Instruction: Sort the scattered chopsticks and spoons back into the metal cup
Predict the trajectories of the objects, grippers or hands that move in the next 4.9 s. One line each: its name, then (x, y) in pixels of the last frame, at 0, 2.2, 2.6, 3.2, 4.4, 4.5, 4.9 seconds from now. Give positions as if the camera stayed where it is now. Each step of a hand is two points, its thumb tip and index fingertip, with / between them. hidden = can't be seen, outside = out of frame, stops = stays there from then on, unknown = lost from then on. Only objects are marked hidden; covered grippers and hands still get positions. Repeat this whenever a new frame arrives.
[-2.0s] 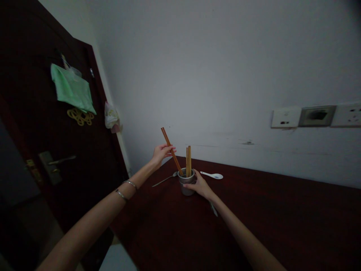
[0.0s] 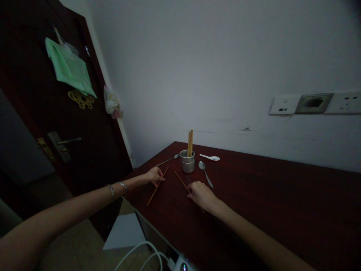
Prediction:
light wooden chopstick: hidden hidden (194, 133) (215, 86) hidden hidden (169, 148)
light wooden chopstick: hidden hidden (191, 140) (206, 111) (234, 165) stops
left hand: (165, 180)/(163, 178) (193, 146)/(193, 146) (191, 140)/(191, 140) (205, 103)/(204, 102) unknown
right hand: (190, 197)/(189, 194) (214, 158)/(209, 161) (215, 156)/(212, 159) (208, 118)/(206, 118) (233, 164)/(234, 165) stops

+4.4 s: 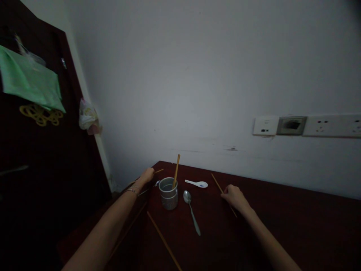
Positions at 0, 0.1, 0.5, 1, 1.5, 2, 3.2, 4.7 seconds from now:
light wooden chopstick: hidden hidden (145, 181) (152, 176) stops
light wooden chopstick: hidden hidden hidden hidden (174, 170) (172, 167) (222, 223) (219, 229)
light wooden chopstick: hidden hidden hidden hidden (177, 172) (177, 172) (177, 172) (177, 146)
right hand: (223, 195)/(224, 195) (223, 196)/(225, 195) (225, 196)/(225, 195) (225, 187)/(223, 188) (222, 184)/(221, 186) (217, 181)/(217, 184) (216, 215)/(218, 216) (216, 223)/(213, 223)

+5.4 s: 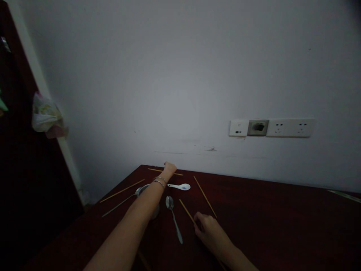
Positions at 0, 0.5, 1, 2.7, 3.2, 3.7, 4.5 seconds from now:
metal cup: (146, 199) (146, 199) (146, 199) (158, 166) (160, 168) stops
light wooden chopstick: (166, 172) (164, 176) (166, 179) stops
left hand: (172, 171)/(173, 171) (174, 173)/(173, 174) (177, 177)/(177, 176) (157, 162)/(156, 165) (158, 164)/(157, 166) (155, 161)/(155, 166) (168, 217)/(170, 219)

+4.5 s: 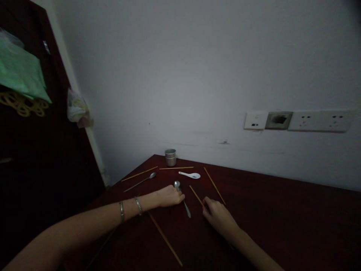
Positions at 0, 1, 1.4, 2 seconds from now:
wide metal spoon: (183, 199) (169, 193) stops
light wooden chopstick: (210, 215) (210, 215) (194, 197) (190, 193)
left hand: (179, 198)/(180, 200) (151, 213)/(139, 225) (157, 210)/(148, 219) (165, 203)/(159, 213)
right hand: (205, 208)/(203, 207) (204, 208)/(203, 208) (191, 194)/(189, 193) (191, 187)/(192, 189)

